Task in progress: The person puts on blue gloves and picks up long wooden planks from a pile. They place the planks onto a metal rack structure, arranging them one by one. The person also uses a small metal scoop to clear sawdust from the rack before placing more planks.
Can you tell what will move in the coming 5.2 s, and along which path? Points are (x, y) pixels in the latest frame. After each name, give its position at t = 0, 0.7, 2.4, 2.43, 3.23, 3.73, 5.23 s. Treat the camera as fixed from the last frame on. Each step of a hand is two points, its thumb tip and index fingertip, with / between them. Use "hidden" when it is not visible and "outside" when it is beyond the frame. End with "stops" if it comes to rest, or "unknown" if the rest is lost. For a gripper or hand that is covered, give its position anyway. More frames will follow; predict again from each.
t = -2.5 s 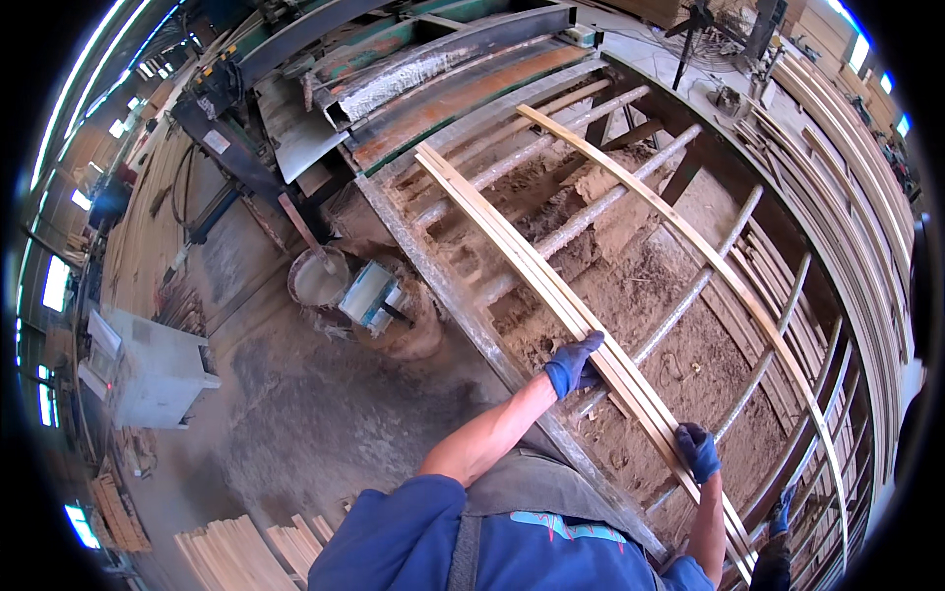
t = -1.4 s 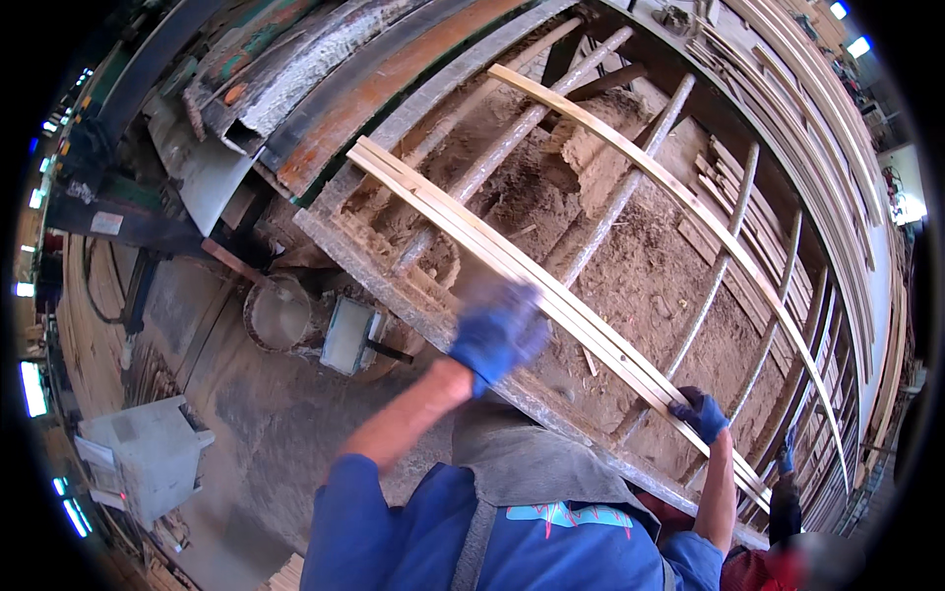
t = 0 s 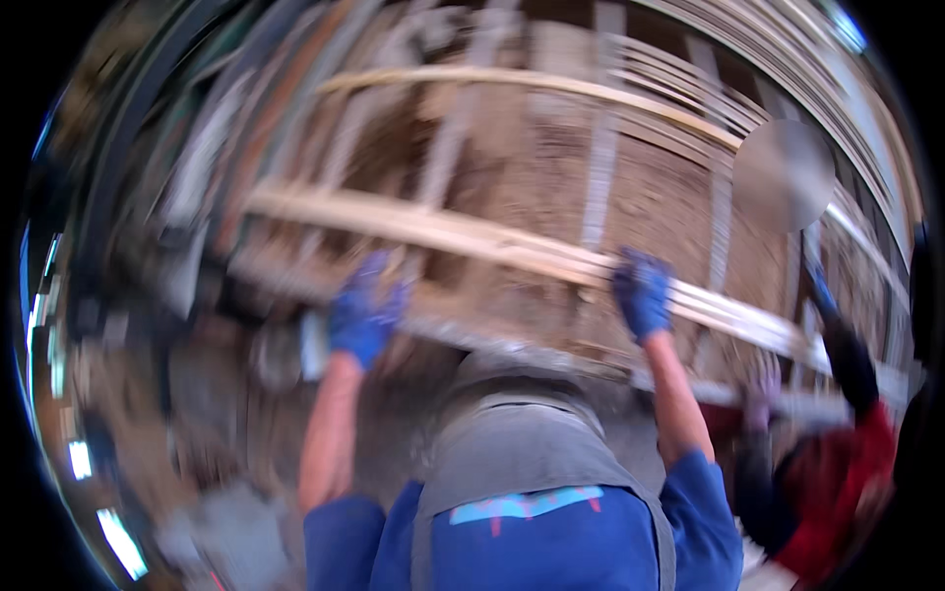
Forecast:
bundle of three long wooden strips: (569, 263) (645, 237) stops
blue box-shaped glue applicator with handle: (314, 346) (335, 328) (259, 134) (257, 136) (635, 235) (772, 304) (891, 397)
left hand: (400, 286)/(383, 257) (430, 517)/(445, 512) (440, 450)/(453, 446) (441, 452)/(455, 448) (484, 440)/(491, 437) (559, 472)/(562, 467) (783, 473)/(780, 470)
right hand: (624, 270)/(623, 253) (376, 324)/(373, 318) (278, 149)/(299, 148) (276, 150)/(296, 148) (653, 261)/(652, 250) (776, 322)/(773, 315) (884, 396)/(883, 394)

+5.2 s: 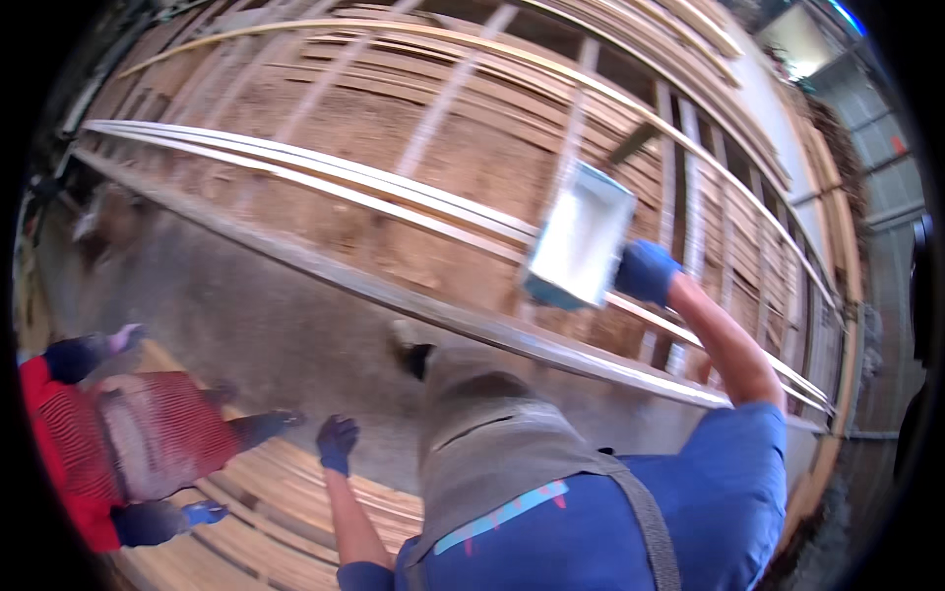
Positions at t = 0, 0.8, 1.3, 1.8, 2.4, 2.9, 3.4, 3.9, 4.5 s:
bundle of three long wooden strips: (458, 219) (458, 219) (458, 219) (458, 219) (458, 219) (458, 219) (808, 398) (381, 137) (381, 137)
blue box-shaped glue applicator with handle: (580, 236) (759, 347) (783, 368) (809, 386) (817, 395) (822, 405) (824, 405) (825, 394) (813, 376)
left hand: (330, 416)/(342, 416) (569, 482)/(569, 477) (655, 508)/(651, 500) (724, 472)/(719, 469) (783, 458)/(779, 453) (805, 415)/(801, 411) (811, 405)/(804, 400) (808, 419)/(802, 413) (779, 477)/(775, 470)
right hand: (605, 275)/(610, 275) (766, 364)/(763, 362) (787, 382)/(785, 377) (810, 397)/(809, 394) (818, 404)/(818, 402) (824, 413)/(825, 412) (828, 410)/(828, 409) (826, 401)/(826, 400) (814, 384)/(813, 382)

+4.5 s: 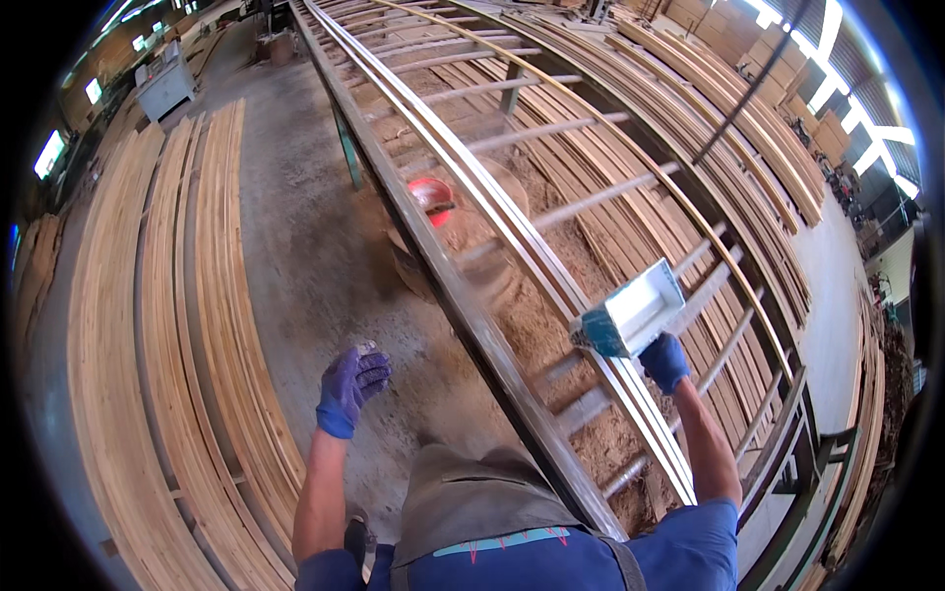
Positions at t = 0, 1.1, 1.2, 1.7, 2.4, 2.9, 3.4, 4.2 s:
blue box-shaped glue applicator with handle: (632, 312) (384, 50) (377, 41) (354, 24) (330, 10) (322, 2) outside outside
left hand: (352, 348)/(370, 345) (225, 230)/(235, 233) (227, 184)/(235, 190) (239, 180)/(242, 190) (246, 93)/(246, 97) (240, 84)/(241, 86) (247, 68)/(249, 70) (246, 56)/(248, 58)
right hand: (639, 342)/(643, 347) (376, 58)/(386, 62) (370, 48)/(379, 51) (347, 27)/(354, 31) (324, 13)/(329, 14) (316, 5)/(321, 7) (311, 1)/(316, 2) outside

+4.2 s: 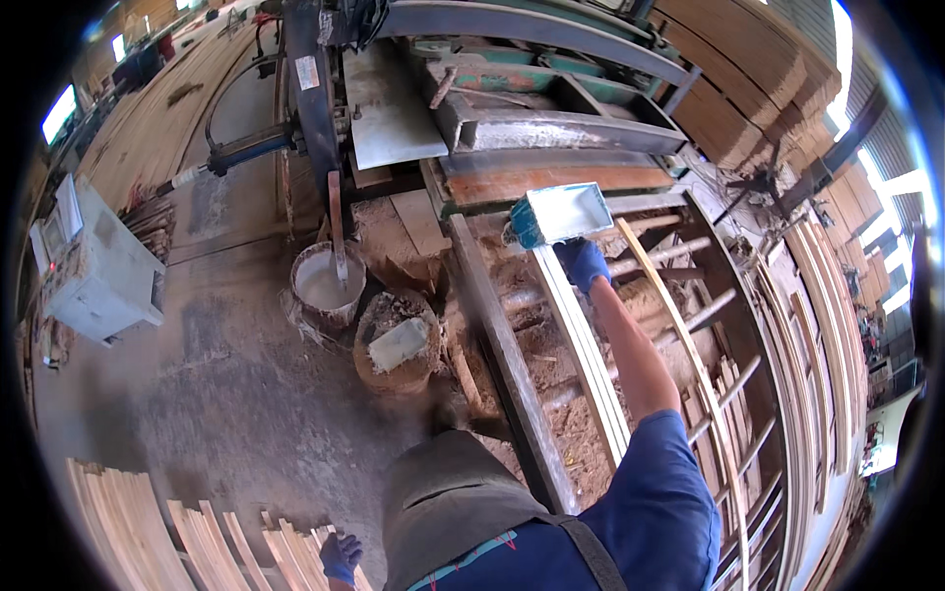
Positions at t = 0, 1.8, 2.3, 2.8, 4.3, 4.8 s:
bundle of three long wooden strips: (588, 355) (588, 355) (588, 355) outside (724, 562) (720, 561)
blue box-shaped glue applicator with handle: (561, 214) (398, 333) stops
left hand: (332, 535)/(340, 534) (315, 399)/(334, 417) (501, 263)/(514, 290) (579, 317)/(581, 328) (631, 382)/(622, 391) (604, 368)/(597, 379)
right hand: (554, 246)/(560, 250) (474, 446)/(477, 439) outside outside (713, 562)/(702, 559) (702, 554)/(695, 552)

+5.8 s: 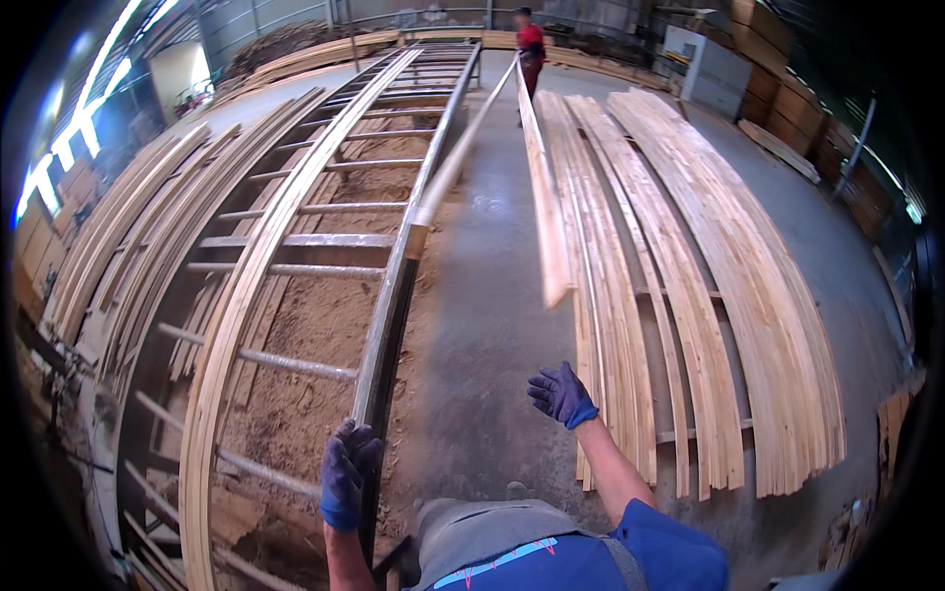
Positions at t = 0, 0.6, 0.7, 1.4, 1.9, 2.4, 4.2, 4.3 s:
pair of long wooden strips: (509, 155) (509, 155) (509, 155) (252, 376) (254, 422) (243, 477) (274, 362) (272, 357)
left hand: (330, 443)/(351, 425) (300, 549)/(318, 533) (294, 551)/(311, 535) (285, 524)/(301, 507) (262, 527)/(269, 506) (278, 567)/(283, 555) (240, 577)/(238, 564) (257, 567)/(248, 553)
right hand: (565, 361)/(541, 371) (391, 363)/(384, 343) (370, 370)/(365, 340) (241, 353)/(230, 331) (265, 413)/(264, 407) (299, 469)/(280, 464) (314, 476)/(297, 467) (311, 477)/(293, 468)

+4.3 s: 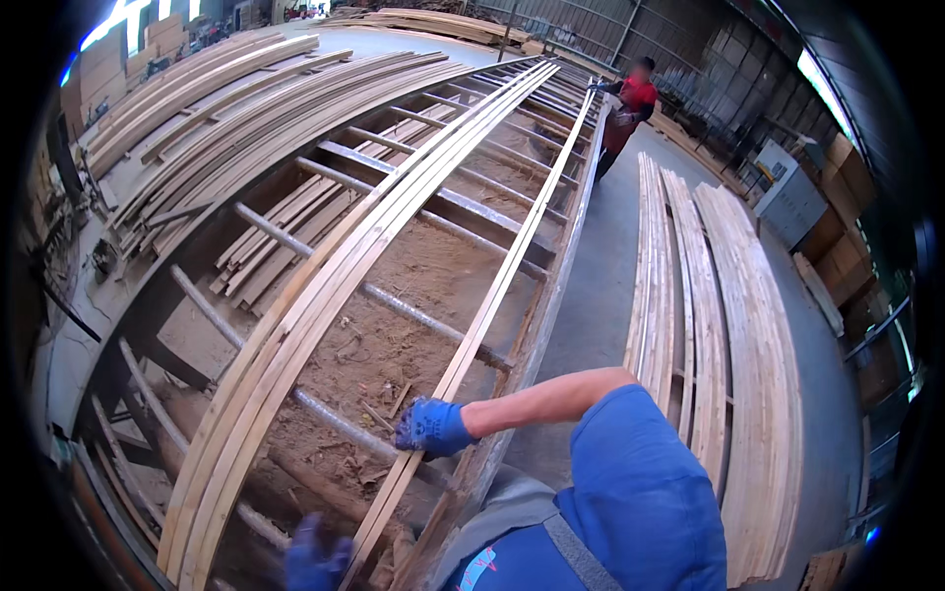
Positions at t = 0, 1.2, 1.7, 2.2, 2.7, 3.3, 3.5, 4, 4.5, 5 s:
pair of long wooden strips: (484, 318) (508, 282) (496, 288) (501, 280) (505, 287) (492, 456) (458, 506) (455, 521) (472, 530) (559, 317)
left hand: (313, 549)/(295, 526) (343, 520)/(343, 519) (354, 513)/(348, 519) (371, 532)/(341, 504) (364, 543)/(339, 518) (446, 537)/(421, 530) (459, 537)/(426, 532) (508, 586)/outside (552, 588)/outside (400, 580)/(381, 575)
right hand: (431, 455)/(412, 440) (486, 299)/(490, 310) (480, 290)/(494, 295) (477, 293)/(491, 292) (468, 375)/(464, 347) (539, 369)/(528, 351) (534, 381)/(506, 368) (456, 502)/(424, 493) (427, 549)/(395, 536) (465, 513)/(446, 493)

